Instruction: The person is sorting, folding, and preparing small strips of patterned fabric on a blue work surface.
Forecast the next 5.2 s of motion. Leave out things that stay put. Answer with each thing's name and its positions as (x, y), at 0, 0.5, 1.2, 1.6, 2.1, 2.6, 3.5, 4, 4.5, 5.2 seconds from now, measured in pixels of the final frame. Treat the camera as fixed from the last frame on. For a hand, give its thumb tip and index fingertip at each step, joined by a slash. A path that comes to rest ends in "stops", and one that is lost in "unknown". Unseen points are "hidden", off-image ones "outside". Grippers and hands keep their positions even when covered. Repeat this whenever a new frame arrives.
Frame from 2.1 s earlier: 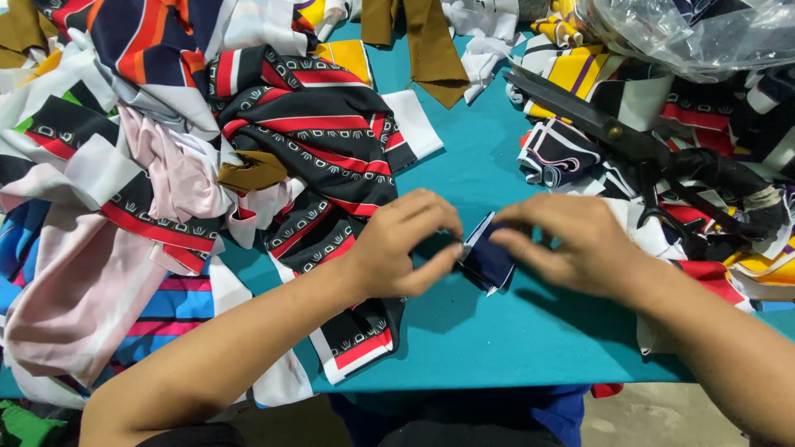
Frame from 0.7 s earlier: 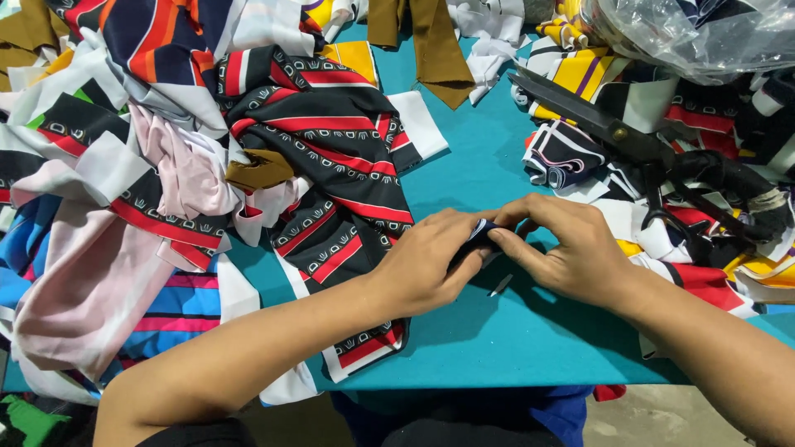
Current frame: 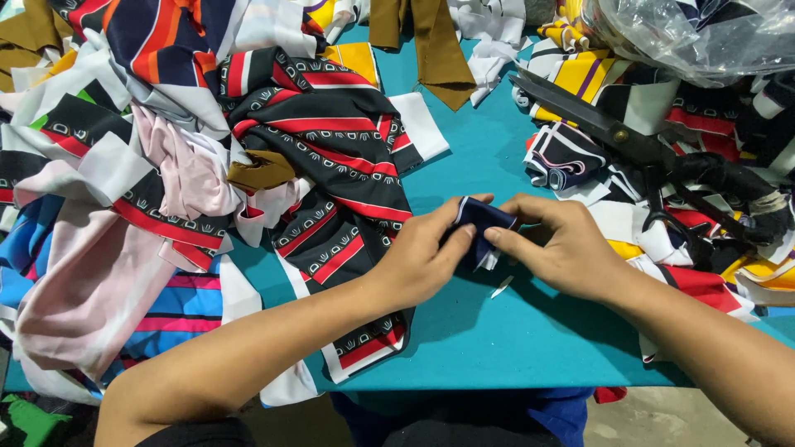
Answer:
navy fabric strip with white edges: (483, 228) (486, 225) (488, 230) (493, 239) (493, 244) (484, 230) stops
left hand: (470, 224)/(493, 211) (482, 237)/(498, 191) (488, 250)/(485, 181) (481, 232)/(489, 226) (481, 238)/(496, 228) (468, 233)/(486, 214) (479, 244)/(496, 217) (478, 239)/(493, 209) (484, 235)/(477, 229) (471, 225)/(474, 223)
right hand: (491, 231)/(487, 227) (497, 218)/(487, 218) (501, 212)/(487, 210) (484, 247)/(479, 233) (505, 255)/(495, 238) (509, 246)/(511, 236) (498, 243)/(491, 240) (496, 245)/(490, 233) (495, 232)/(479, 240) (495, 233)/(481, 215)

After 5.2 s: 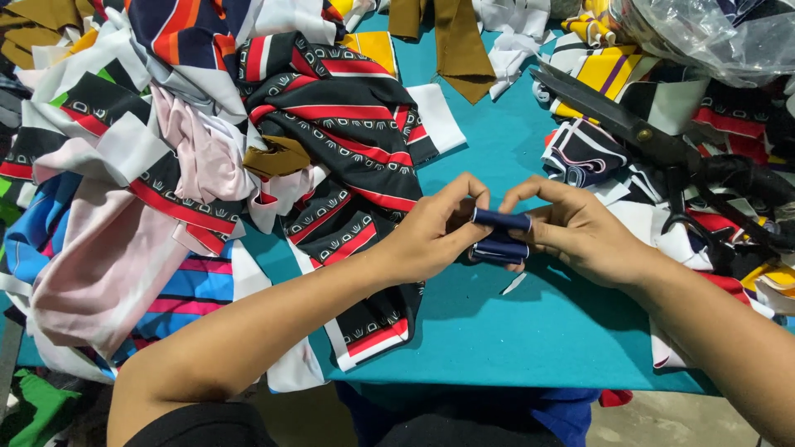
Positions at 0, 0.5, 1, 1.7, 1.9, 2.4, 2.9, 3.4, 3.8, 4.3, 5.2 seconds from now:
navy fabric strip with white edges: (501, 232) (505, 236) (501, 217) (503, 221) (551, 198) hidden hidden hidden hidden hidden (606, 161)
folded black and white striped fabric bundle: (583, 153) (583, 153) (583, 153) (583, 153) (583, 153) (583, 153) (583, 153) (583, 153) (595, 151) (599, 139) hidden
left hand: (486, 220)/(489, 218) (491, 224)/(492, 231) (490, 222)/(491, 213) (498, 231)/(499, 210) (546, 208)/(546, 182) (588, 157)/(592, 143) (580, 163)/(583, 163) (575, 167)/(580, 162) (576, 186)/(588, 170) (573, 160)/(571, 146) (556, 165)/(576, 149)
right hand: (510, 229)/(496, 210) (507, 220)/(499, 223) (509, 225)/(498, 205) (527, 222)/(503, 211) (571, 211)/(560, 184) (794, 88)/(786, 95) unknown

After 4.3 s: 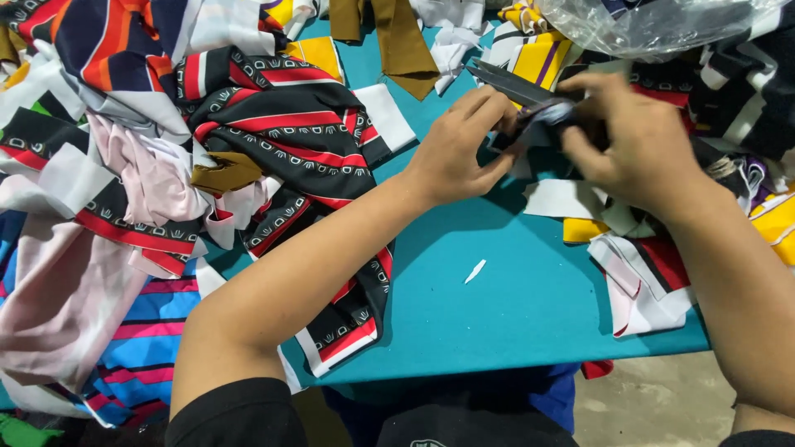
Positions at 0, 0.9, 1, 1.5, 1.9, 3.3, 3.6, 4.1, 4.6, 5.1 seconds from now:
navy fabric strip with white edges: hidden (546, 146) (544, 145) (529, 153) stops
navy and orange striped fabric strip: hidden (519, 142) (512, 149) (434, 209) (429, 202) (481, 208) (467, 186) (468, 197) (484, 186) (461, 224)
folded black and white striped fabric bundle: (543, 124) hidden hidden hidden (550, 165) stops
left hand: (515, 148)/(509, 135) (504, 153)/(520, 136) (489, 152)/(509, 148) (439, 215)/(437, 183) (435, 204)/(436, 172) (436, 202)/(443, 191) (387, 155)/(405, 146) (433, 213)/(450, 164) (442, 221)/(456, 217) (446, 236)/(481, 219)
right hand: (569, 135)/(569, 89) (545, 156)/(568, 156) (542, 156)/(565, 156) (527, 189)/(524, 138) (451, 211)/(438, 171) (470, 199)/(482, 204) (481, 194)/(486, 168) (482, 198)/(491, 186) (508, 152)/(524, 135) (466, 229)/(463, 162)

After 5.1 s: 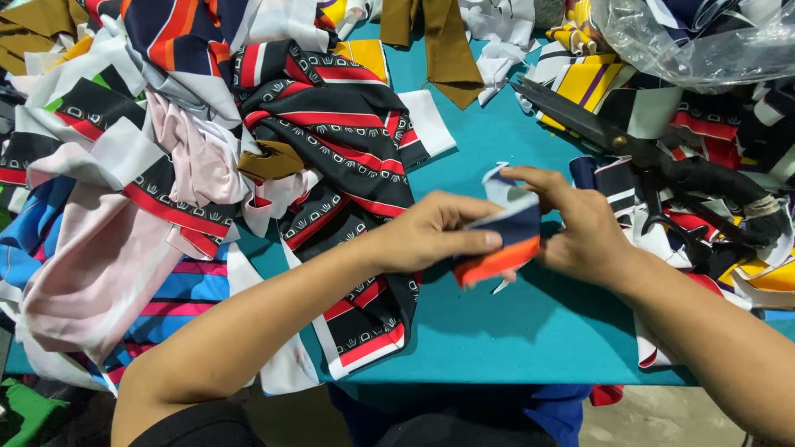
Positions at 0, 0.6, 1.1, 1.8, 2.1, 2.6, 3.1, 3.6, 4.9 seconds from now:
navy and orange striped fabric strip: (503, 236) (514, 231) (501, 190) (508, 204) (505, 209) (512, 211) (501, 217) (476, 167) (515, 244)
left hand: (493, 246)/(527, 232) (513, 263)/(534, 251) (496, 225)/(510, 205) (508, 249)/(514, 243) (503, 224)/(493, 230) (507, 227)/(507, 238) (477, 170)/(486, 179) (416, 127)/(414, 117) (486, 238)/(504, 219)
right hand: (503, 241)/(509, 175) (506, 250)/(503, 225) (520, 216)/(528, 205) (497, 237)/(493, 216) (500, 244)/(491, 226) (505, 230)/(492, 214) (510, 235)/(488, 231) (523, 230)/(509, 229) (590, 265)/(611, 218)

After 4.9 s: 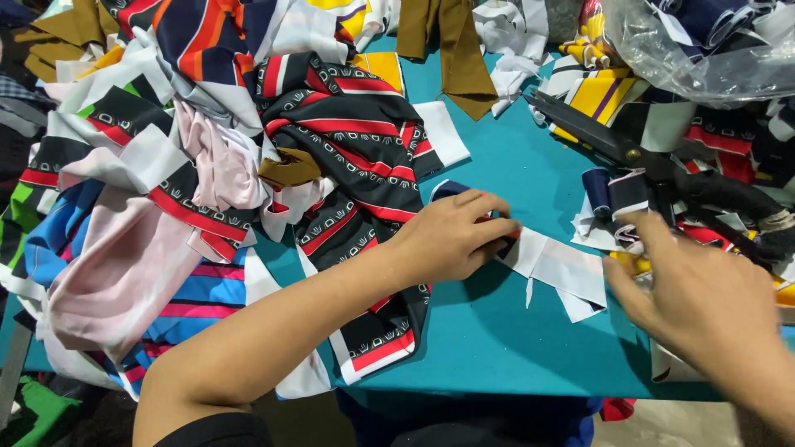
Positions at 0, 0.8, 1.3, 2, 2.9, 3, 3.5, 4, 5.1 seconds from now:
navy and orange striped fabric strip: (528, 251) (528, 250) (530, 250) (530, 251) (528, 252) (527, 251) (524, 241) (502, 196) (488, 209)
folded black and white striped fabric bundle: (630, 197) (630, 197) (630, 197) (576, 192) (580, 180) stops
left hand: (499, 244)/(517, 226) (498, 235)/(499, 229) (497, 239)/(501, 228) (496, 240)/(502, 228) (495, 244)/(502, 225) (495, 244)/(503, 224) (498, 228)/(506, 220) (460, 173)/(460, 160) (447, 190)/(445, 186)
right hand: (603, 273)/(624, 227) (632, 313)/(663, 272) (595, 293)/(633, 289) (620, 235)/(588, 228) (621, 195)/(601, 139) (645, 181)/(620, 126) (529, 247)/(511, 199) (551, 216)/(540, 211) (551, 221)/(538, 214)

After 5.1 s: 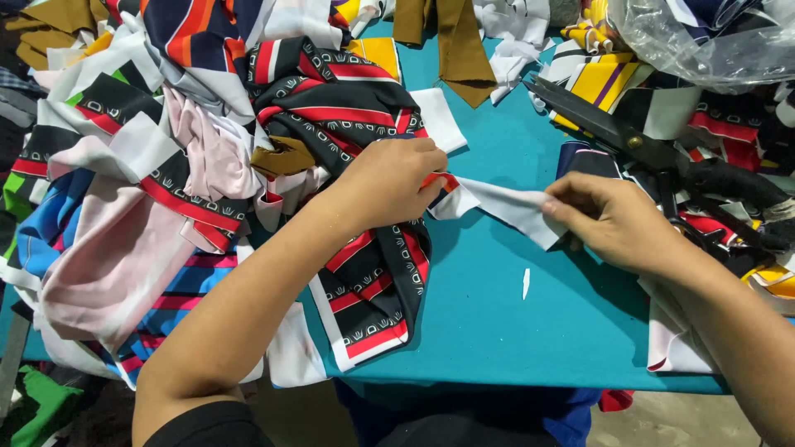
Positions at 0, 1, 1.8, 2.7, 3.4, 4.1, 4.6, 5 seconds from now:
navy and orange striped fabric strip: (484, 201) (512, 213) (513, 200) (526, 194) (522, 189) (498, 212) (488, 223) (480, 228)
left hand: (443, 182)/(441, 177) (545, 194)/(536, 209) (541, 187)/(544, 178) (545, 186)/(537, 182) (412, 209)/(404, 205) (496, 195)/(509, 155) (561, 191)/(558, 193) (556, 195)/(556, 196)
right hand: (549, 213)/(536, 206) (559, 198)/(553, 190) (567, 185)/(552, 180) (584, 185)/(571, 172) (664, 156)/(643, 134) (573, 202)/(562, 157) (573, 203)/(565, 163) (621, 210)/(650, 157)

